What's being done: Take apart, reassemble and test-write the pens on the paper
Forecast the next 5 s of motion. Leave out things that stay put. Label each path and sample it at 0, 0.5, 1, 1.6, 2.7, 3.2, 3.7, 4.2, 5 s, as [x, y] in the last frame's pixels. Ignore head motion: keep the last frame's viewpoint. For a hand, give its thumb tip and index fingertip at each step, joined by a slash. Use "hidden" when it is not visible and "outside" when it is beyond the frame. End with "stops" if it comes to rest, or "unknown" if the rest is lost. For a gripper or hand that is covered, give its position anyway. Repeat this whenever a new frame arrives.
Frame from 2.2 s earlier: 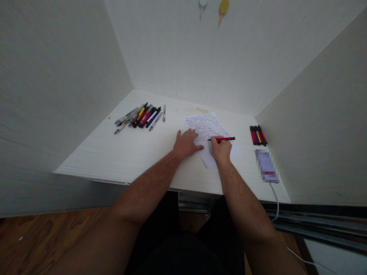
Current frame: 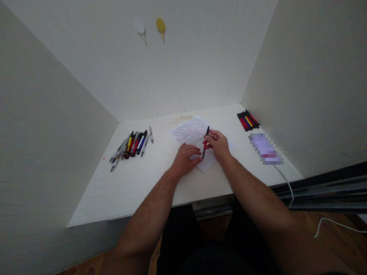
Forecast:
red pen with black grip: [206, 142] [206, 141] [206, 141] [205, 137] [231, 121] [240, 120] [239, 122] stops
left hand: [201, 159]/[201, 155] [198, 155]/[199, 154] [198, 153]/[200, 154] [196, 151]/[197, 151] [192, 147]/[192, 150] [191, 147]/[192, 151] [191, 148]/[192, 152] [187, 147]/[188, 152] [134, 153]/[135, 154]
right hand: [205, 136]/[208, 132] [205, 136]/[209, 134] [207, 135]/[211, 133] [202, 140]/[206, 139] [226, 129]/[228, 128] [242, 124]/[243, 122] [239, 126]/[240, 125] [214, 140]/[216, 138] [216, 140]/[216, 139]

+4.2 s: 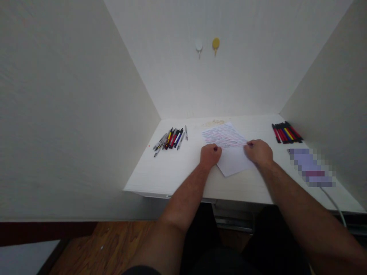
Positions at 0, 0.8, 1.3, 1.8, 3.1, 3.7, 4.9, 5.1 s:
red pen barrel: hidden hidden hidden [180, 131] [233, 141] [231, 146] [232, 149] [233, 149]
black pen grip tip: hidden hidden hidden hidden [240, 134] [234, 130] [223, 142] [223, 141]
left hand: [219, 147]/[218, 152] [173, 145]/[172, 146] [175, 147]/[173, 145] [179, 138]/[179, 135] [228, 149]/[229, 146] [227, 145]/[226, 143] [222, 136]/[219, 139] [222, 136]/[219, 139]
right hand: [246, 146]/[247, 144] [248, 146]/[248, 145] [248, 146]/[248, 145] [249, 145]/[248, 145] [241, 127]/[241, 130] [229, 138]/[229, 139] [225, 148]/[227, 147] [225, 149]/[228, 147]

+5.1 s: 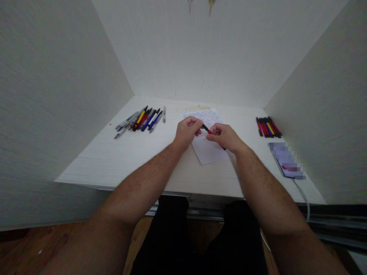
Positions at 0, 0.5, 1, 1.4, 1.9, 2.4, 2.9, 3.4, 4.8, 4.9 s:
red pen barrel: [214, 137] [215, 140] [215, 138] [219, 141] [224, 142] [227, 147] [229, 145] stops
black pen grip tip: [205, 127] [204, 127] [202, 124] [196, 120] [205, 143] stops
thin ink refill: hidden hidden hidden [205, 129] [212, 126] [209, 133] [216, 129] [212, 130] [210, 144] [210, 144]
left hand: [204, 120]/[200, 124] [204, 120]/[200, 124] [200, 117]/[197, 122] [193, 111]/[191, 119] [206, 135]/[201, 138] [205, 129]/[205, 129] [202, 135]/[202, 138] [201, 132]/[204, 131] stops
right hand: [206, 136]/[210, 135] [207, 133]/[209, 137] [208, 134]/[209, 136] [209, 135]/[210, 138] [215, 133]/[217, 136] [214, 139]/[215, 142] [219, 135]/[219, 138] [215, 136]/[216, 138] [216, 143]/[218, 140] [217, 142]/[219, 139]

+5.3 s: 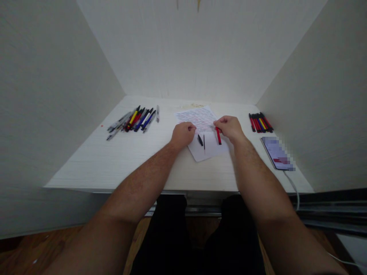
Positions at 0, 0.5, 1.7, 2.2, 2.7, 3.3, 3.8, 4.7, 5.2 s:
red pen barrel: [218, 135] [198, 141] [196, 141] [196, 141] [196, 141] [196, 141] [198, 142] [190, 134] [191, 122]
left hand: [193, 129]/[196, 129] [188, 126]/[192, 126] [185, 130]/[184, 128] [184, 128]/[183, 126] [185, 131]/[185, 128] [185, 132]/[185, 130] [199, 133]/[193, 134] [192, 136]/[187, 134] [191, 126]/[189, 127]
right hand: [213, 123]/[216, 126] [191, 128]/[194, 132] [223, 125]/[223, 124] [221, 126]/[223, 124] [222, 126]/[224, 124] [222, 127]/[225, 126] [220, 123]/[221, 125] [211, 133]/[212, 132] [211, 132]/[212, 133]

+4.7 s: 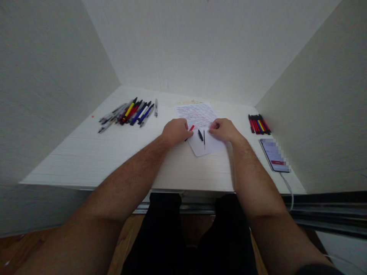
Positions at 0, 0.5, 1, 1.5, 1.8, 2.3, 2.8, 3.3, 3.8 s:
red pen barrel: [190, 131] [192, 119] [191, 119] [197, 122] [198, 123] [199, 123] [191, 120] stops
left hand: [191, 134]/[187, 131] [191, 123]/[190, 124] [190, 121]/[192, 119] [193, 128]/[195, 124] [193, 130]/[197, 125] [193, 130]/[197, 125] [191, 123]/[196, 119] [193, 122]/[190, 119] [193, 122]/[191, 120]
right hand: [211, 131]/[212, 131] [211, 131]/[212, 132] [216, 121]/[213, 119] [210, 118]/[212, 116] [207, 119]/[209, 119] [206, 121]/[207, 119] [209, 131]/[203, 131] [213, 131]/[208, 130] [206, 130]/[211, 132]

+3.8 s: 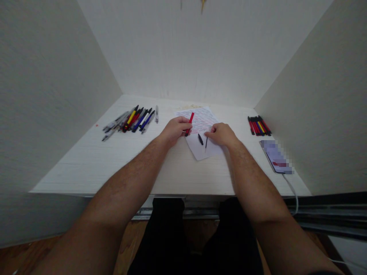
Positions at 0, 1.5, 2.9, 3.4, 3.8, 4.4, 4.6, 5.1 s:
red pen barrel: [190, 124] [196, 133] [198, 131] [196, 130] [192, 127] stops
thin ink refill: [206, 141] [216, 116] [208, 122] [206, 121] [201, 113] [201, 113] [197, 108] [198, 109]
left hand: [193, 127]/[190, 125] [198, 133]/[199, 136] [197, 133]/[200, 136] [197, 131]/[197, 133] [193, 128]/[193, 130] [193, 128]/[193, 129] [193, 125]/[194, 126] [194, 125]/[194, 127]
right hand: [206, 134]/[211, 136] [224, 106]/[225, 111] [207, 118]/[211, 120] [207, 118]/[208, 119] [201, 136]/[203, 134] [205, 135]/[205, 134] [199, 137]/[202, 137] [202, 133]/[201, 135]

